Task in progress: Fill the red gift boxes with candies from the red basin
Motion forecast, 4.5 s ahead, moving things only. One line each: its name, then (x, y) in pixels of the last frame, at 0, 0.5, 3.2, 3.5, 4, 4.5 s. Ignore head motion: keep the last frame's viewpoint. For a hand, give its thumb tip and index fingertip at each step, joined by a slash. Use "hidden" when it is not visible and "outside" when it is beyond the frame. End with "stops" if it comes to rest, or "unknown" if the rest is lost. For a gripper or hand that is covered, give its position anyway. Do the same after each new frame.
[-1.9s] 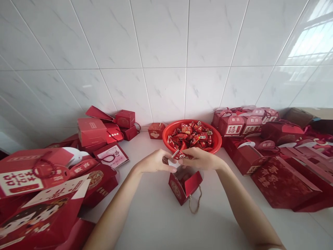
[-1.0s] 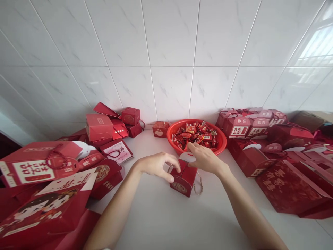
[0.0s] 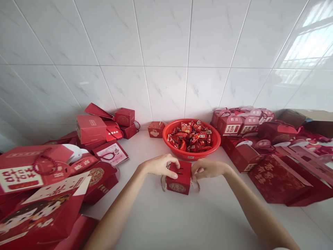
small red gift box with twine handles: (179, 178) (183, 178) (201, 179) (202, 177) (195, 178) (196, 179)
dark red gift box: (277, 131) (277, 131) (264, 122) (267, 123) stops
left hand: (178, 179)/(179, 171) (188, 154)/(191, 145) (201, 169)/(204, 171) (202, 169)/(205, 168) (188, 174)/(188, 164) (191, 172)/(190, 173)
right hand: (195, 180)/(195, 183) (192, 161)/(190, 157) (257, 117)/(261, 118) (249, 105)/(251, 102) (196, 177)/(198, 169) (191, 189)/(194, 166)

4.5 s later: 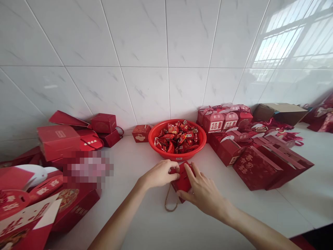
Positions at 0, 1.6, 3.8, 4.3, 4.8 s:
small red gift box with twine handles: (183, 182) (259, 105) (258, 117) stops
left hand: (179, 175)/(178, 176) (205, 191)/(207, 196) stops
right hand: (181, 192)/(183, 168) (252, 110)/(258, 106) unknown

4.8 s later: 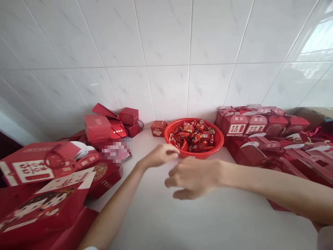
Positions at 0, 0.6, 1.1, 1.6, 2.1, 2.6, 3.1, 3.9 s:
small red gift box with red cord handles: (129, 117) (129, 117) (130, 116) (133, 103) (178, 148) (178, 174) (179, 180) (179, 189)
right hand: (175, 196)/(175, 191) (159, 235)/(153, 235) (163, 220)/(158, 216) (166, 217)/(161, 212) (182, 168)/(194, 124) (179, 170)/(176, 162) (178, 172)/(176, 167) (184, 181)/(179, 168)

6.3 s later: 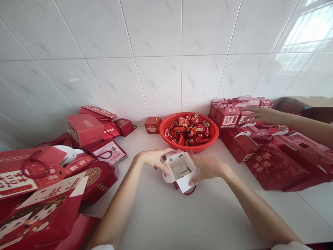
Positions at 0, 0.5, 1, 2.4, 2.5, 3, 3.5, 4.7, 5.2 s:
left hand: (168, 177)/(177, 153) (172, 172)/(178, 152) (172, 153)/(174, 144) (182, 121)/(182, 126) (180, 120)/(181, 126) (185, 135)/(187, 131) (182, 129)/(180, 127) (190, 127)/(188, 120) (193, 134)/(197, 128)
right hand: (191, 186)/(185, 156) (195, 144)/(199, 145) (192, 134)/(190, 124) (197, 130)/(194, 125) (199, 127)/(197, 122) (206, 124)/(205, 120) (194, 129)/(198, 123) (195, 122)/(193, 119) (197, 120)/(200, 118)

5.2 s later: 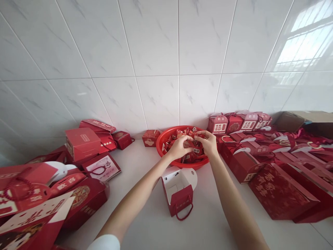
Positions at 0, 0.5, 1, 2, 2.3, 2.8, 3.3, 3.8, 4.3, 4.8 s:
small red gift box with red cord handles: (178, 192) (178, 192) (178, 192) (177, 197) (178, 195) (174, 192) (173, 195) (173, 194) (167, 196) (163, 196)
handful of red wrapped candies: (196, 137) (199, 133) (186, 139) (173, 200) (173, 199) hidden hidden hidden hidden hidden
red wrapped candy: hidden (186, 151) (178, 188) hidden hidden hidden hidden hidden hidden hidden
left hand: (190, 150)/(194, 143) (188, 153)/(189, 153) (170, 176)/(175, 174) (161, 192)/(168, 180) (160, 197)/(165, 181) (164, 213)/(172, 201) (168, 197)/(163, 183) (169, 200)/(168, 187) (163, 202)/(160, 192) (165, 184)/(168, 172)
right hand: (194, 136)/(197, 134) (201, 131)/(204, 130) (188, 140)/(194, 137) (176, 194)/(174, 199) (178, 197)/(171, 187) (179, 179)/(177, 167) (177, 188)/(176, 185) (189, 185)/(190, 186) (180, 199)/(179, 196) (167, 180)/(167, 174)

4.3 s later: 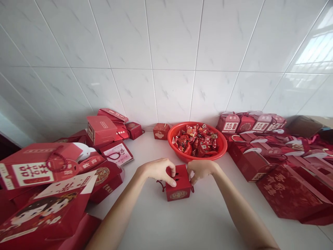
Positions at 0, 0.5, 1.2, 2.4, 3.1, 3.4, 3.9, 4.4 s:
small red gift box with red cord handles: (177, 184) (179, 181) (189, 181) (243, 125) (237, 125) (237, 128) (237, 127) (235, 128)
left hand: (175, 187)/(172, 180) (182, 171)/(182, 161) (191, 172)/(191, 146) (186, 159)/(187, 156) (189, 164)/(190, 161) (189, 164)/(191, 162) (189, 166)/(191, 164) (190, 168)/(192, 165)
right hand: (191, 187)/(188, 185) (186, 167)/(184, 162) (191, 162)/(195, 167) (245, 112)/(245, 116) (231, 114)/(233, 116) (227, 125)/(235, 121) (227, 124)/(236, 121) (224, 122)/(236, 117)

